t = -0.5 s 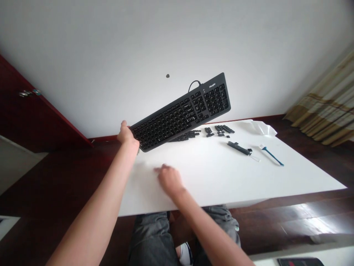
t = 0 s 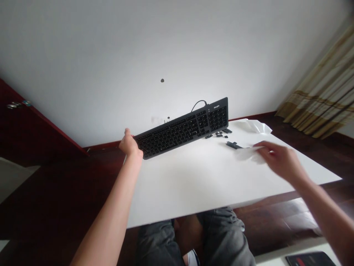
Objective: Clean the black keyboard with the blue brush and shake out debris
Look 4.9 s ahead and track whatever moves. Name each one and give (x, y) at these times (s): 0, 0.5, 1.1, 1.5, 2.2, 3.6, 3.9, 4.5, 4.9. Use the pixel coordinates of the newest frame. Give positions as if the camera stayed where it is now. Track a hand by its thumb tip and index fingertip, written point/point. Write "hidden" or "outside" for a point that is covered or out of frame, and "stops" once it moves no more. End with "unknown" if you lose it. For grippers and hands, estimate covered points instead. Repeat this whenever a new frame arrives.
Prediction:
black keyboard: (181, 132) (184, 144) (185, 153) (186, 156) stops
white tissue: (249, 154) (259, 151) (272, 147) stops
left hand: (127, 128)/(131, 137) (130, 134)/(137, 144) (136, 151)/(143, 156) (140, 157)/(145, 162) (142, 160)/(148, 161) (145, 158)/(150, 162) (145, 160)/(149, 163) stops
right hand: (257, 152)/(252, 151) (254, 135)/(254, 133) (232, 136)/(225, 141) (237, 140)/(230, 145) (232, 142)/(221, 147) (229, 143)/(222, 144) stops

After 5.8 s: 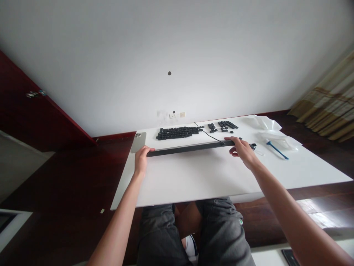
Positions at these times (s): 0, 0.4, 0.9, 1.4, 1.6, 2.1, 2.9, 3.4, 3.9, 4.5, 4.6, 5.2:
black keyboard: (190, 149) (192, 143) (183, 130) (175, 121) (173, 122) (175, 116) (175, 124) (184, 153) (183, 151) (186, 152) stops
white tissue: (280, 142) (280, 142) (280, 142) (276, 128) (221, 135) hidden hidden (278, 147) (272, 138) (273, 129) stops
left hand: (150, 149)/(153, 152) (154, 144)/(160, 148) (140, 124)/(145, 129) (135, 120)/(143, 126) (133, 120)/(141, 127) (129, 115)/(141, 123) (133, 120)/(144, 128) (143, 132)/(146, 140) (147, 133)/(148, 140) (151, 140)/(149, 141) (153, 141)/(150, 142) (154, 144)/(150, 143)
right hand: (232, 138)/(224, 140) (234, 126)/(228, 136) (256, 121)/(253, 121) (276, 132)/(279, 129) (231, 139)/(228, 137) (123, 220)/(124, 222) (111, 236)/(117, 232) (286, 144)/(279, 149) (286, 131)/(283, 142) (289, 141)/(286, 138) (290, 140)/(287, 137) (291, 138)/(294, 135)

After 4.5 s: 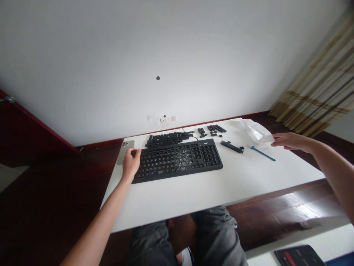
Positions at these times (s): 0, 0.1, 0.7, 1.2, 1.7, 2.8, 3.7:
left hand: (139, 150)/(137, 150) (141, 150)/(138, 151) (143, 153)/(139, 152) (145, 151)/(142, 148) (147, 153)/(143, 149) (150, 155)/(144, 151) (156, 144)/(154, 139)
right hand: (272, 143)/(269, 140) (273, 142)/(271, 139) (274, 140)/(276, 137) (237, 132)/(235, 133) (192, 131)/(191, 127) (198, 133)/(196, 132) (217, 135)/(216, 136)

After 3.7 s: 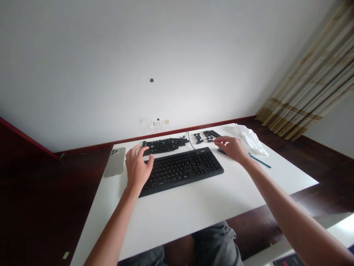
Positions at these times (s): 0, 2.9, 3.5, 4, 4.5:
blue cleaning brush: (259, 160) (174, 172) (168, 175) (164, 174) (167, 174)
left hand: (150, 153)/(149, 147) (241, 244)/(229, 240) unknown
right hand: (215, 143)/(214, 143) (180, 173)/(175, 174) (175, 175)/(169, 176) (173, 174)/(166, 173) (172, 172)/(168, 174)

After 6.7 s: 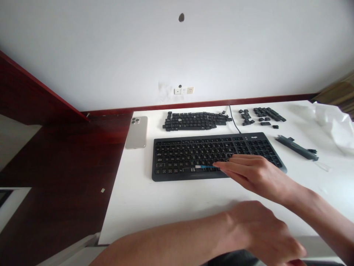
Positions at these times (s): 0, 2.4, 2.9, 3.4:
blue cleaning brush: (212, 167) (161, 157) (266, 149) (309, 165)
right hand: (226, 170)/(213, 167) (172, 161)/(169, 163) (271, 156)/(263, 153) (313, 169)/(303, 166)

